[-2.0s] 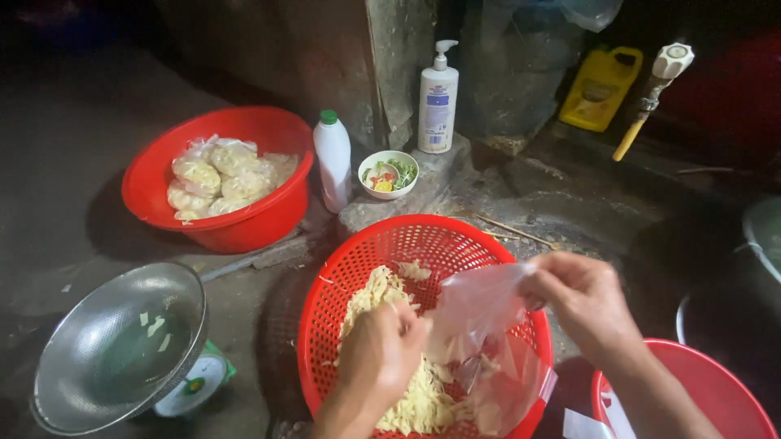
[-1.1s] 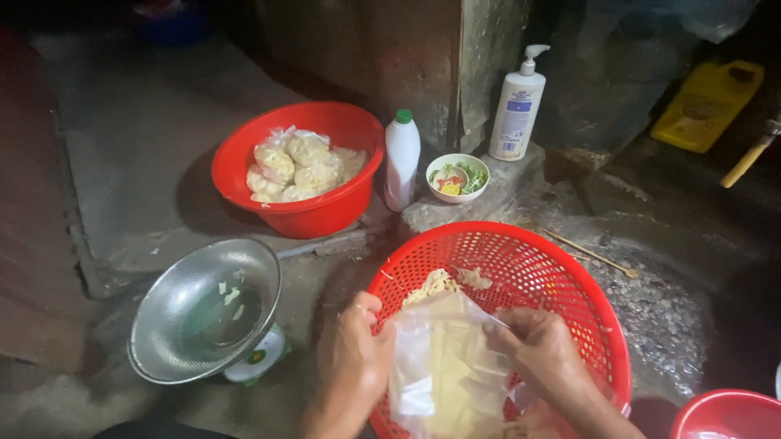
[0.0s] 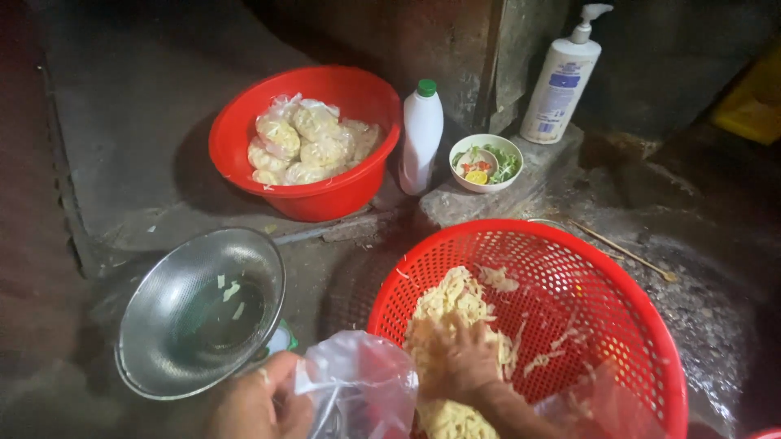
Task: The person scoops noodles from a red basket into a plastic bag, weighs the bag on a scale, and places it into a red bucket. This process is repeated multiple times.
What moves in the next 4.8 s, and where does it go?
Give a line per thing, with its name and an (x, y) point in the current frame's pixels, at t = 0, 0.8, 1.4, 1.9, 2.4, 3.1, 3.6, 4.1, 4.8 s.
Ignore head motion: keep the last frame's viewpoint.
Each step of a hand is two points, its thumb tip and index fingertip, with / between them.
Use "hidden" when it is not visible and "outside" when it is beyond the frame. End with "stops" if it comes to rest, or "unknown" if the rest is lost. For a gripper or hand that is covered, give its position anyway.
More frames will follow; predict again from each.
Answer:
clear plastic bag: (358, 388) (378, 382) (421, 392) (461, 382) (472, 348) (466, 385) (462, 410) (472, 397) (423, 388)
handful of noodles: hidden (463, 362) (501, 377) (498, 382) (486, 381) (471, 381) hidden hidden (409, 387)
left hand: (297, 403)/(317, 389) (327, 389)/(341, 368) (372, 365)/(375, 364) (441, 357)/(444, 366) (489, 418)/(487, 391) (449, 368)/(444, 356) (470, 397)/(466, 389) (439, 381)/(439, 365) (377, 339)/(366, 307)
right hand: (419, 387)/(428, 316) (448, 408)/(439, 346) (496, 401)/(495, 369) (510, 420)/(479, 359) unknown

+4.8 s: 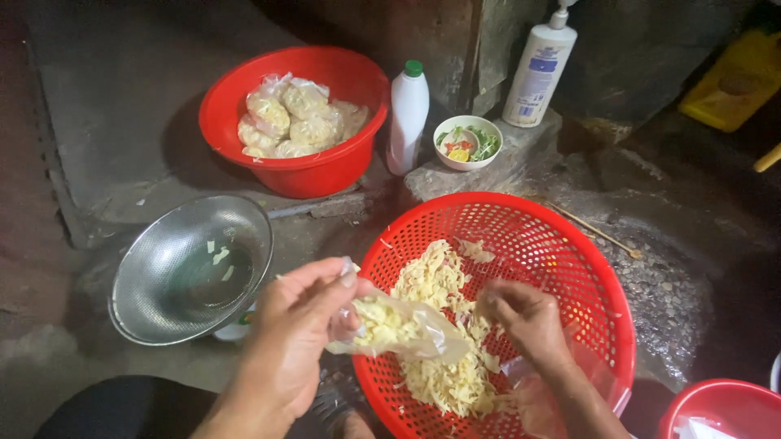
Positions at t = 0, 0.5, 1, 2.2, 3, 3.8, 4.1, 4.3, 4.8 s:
clear plastic bag: (397, 327) (367, 312) (375, 307) (426, 323) (456, 342) (436, 345) stops
handful of noodles: (384, 326) (355, 309) (361, 304) (416, 320) hidden hidden hidden hidden hidden
handful of noodles: hidden hidden hidden (514, 318) (467, 330) hidden hidden hidden hidden
left hand: (357, 281)/(348, 260) (309, 261)/(308, 244) (325, 259)/(326, 244) (399, 262)/(381, 243) (458, 324)/(440, 306) (419, 326)/(407, 313) (421, 331)/(410, 313) (416, 326)/(408, 311) (412, 325)/(413, 318)
right hand: (491, 306)/(483, 290) (452, 361)/(443, 337) (437, 327)/(426, 324) (518, 311)/(514, 297) (443, 337)/(447, 330) (438, 355)/(414, 351) (441, 356)/(429, 354) (439, 346)/(415, 343) (450, 348)/(441, 327)

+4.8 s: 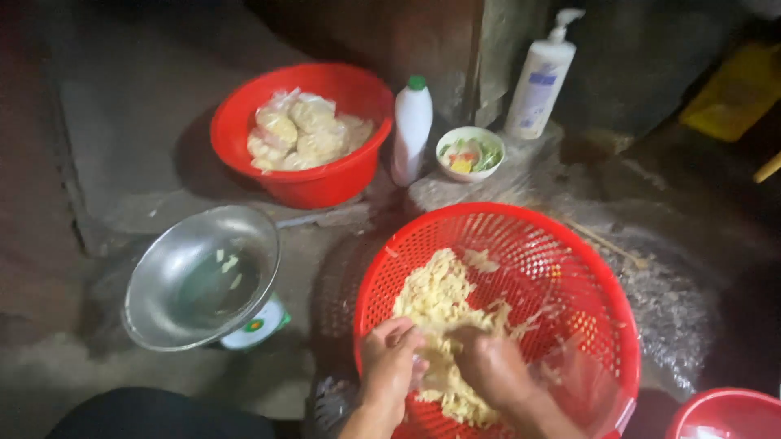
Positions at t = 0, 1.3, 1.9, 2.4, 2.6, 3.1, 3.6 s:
clear plastic bag: (437, 354) (414, 332) (405, 310) (435, 326) (436, 327) (464, 332) (447, 358)
handful of noodles: hidden hidden (457, 376) (489, 353) (504, 344) (521, 340) (517, 284)
left hand: (414, 334)/(414, 327) (383, 265)/(387, 265) (368, 261)/(371, 259) (400, 263)/(404, 264) (405, 267)/(407, 269) (435, 291)/(436, 295) (411, 338)/(401, 327)
right hand: (452, 358)/(442, 337) (489, 326)/(486, 300) (467, 389)/(450, 373) (478, 354)/(477, 338) (491, 342)/(492, 322) (515, 332)/(517, 315) (522, 277)/(522, 256)

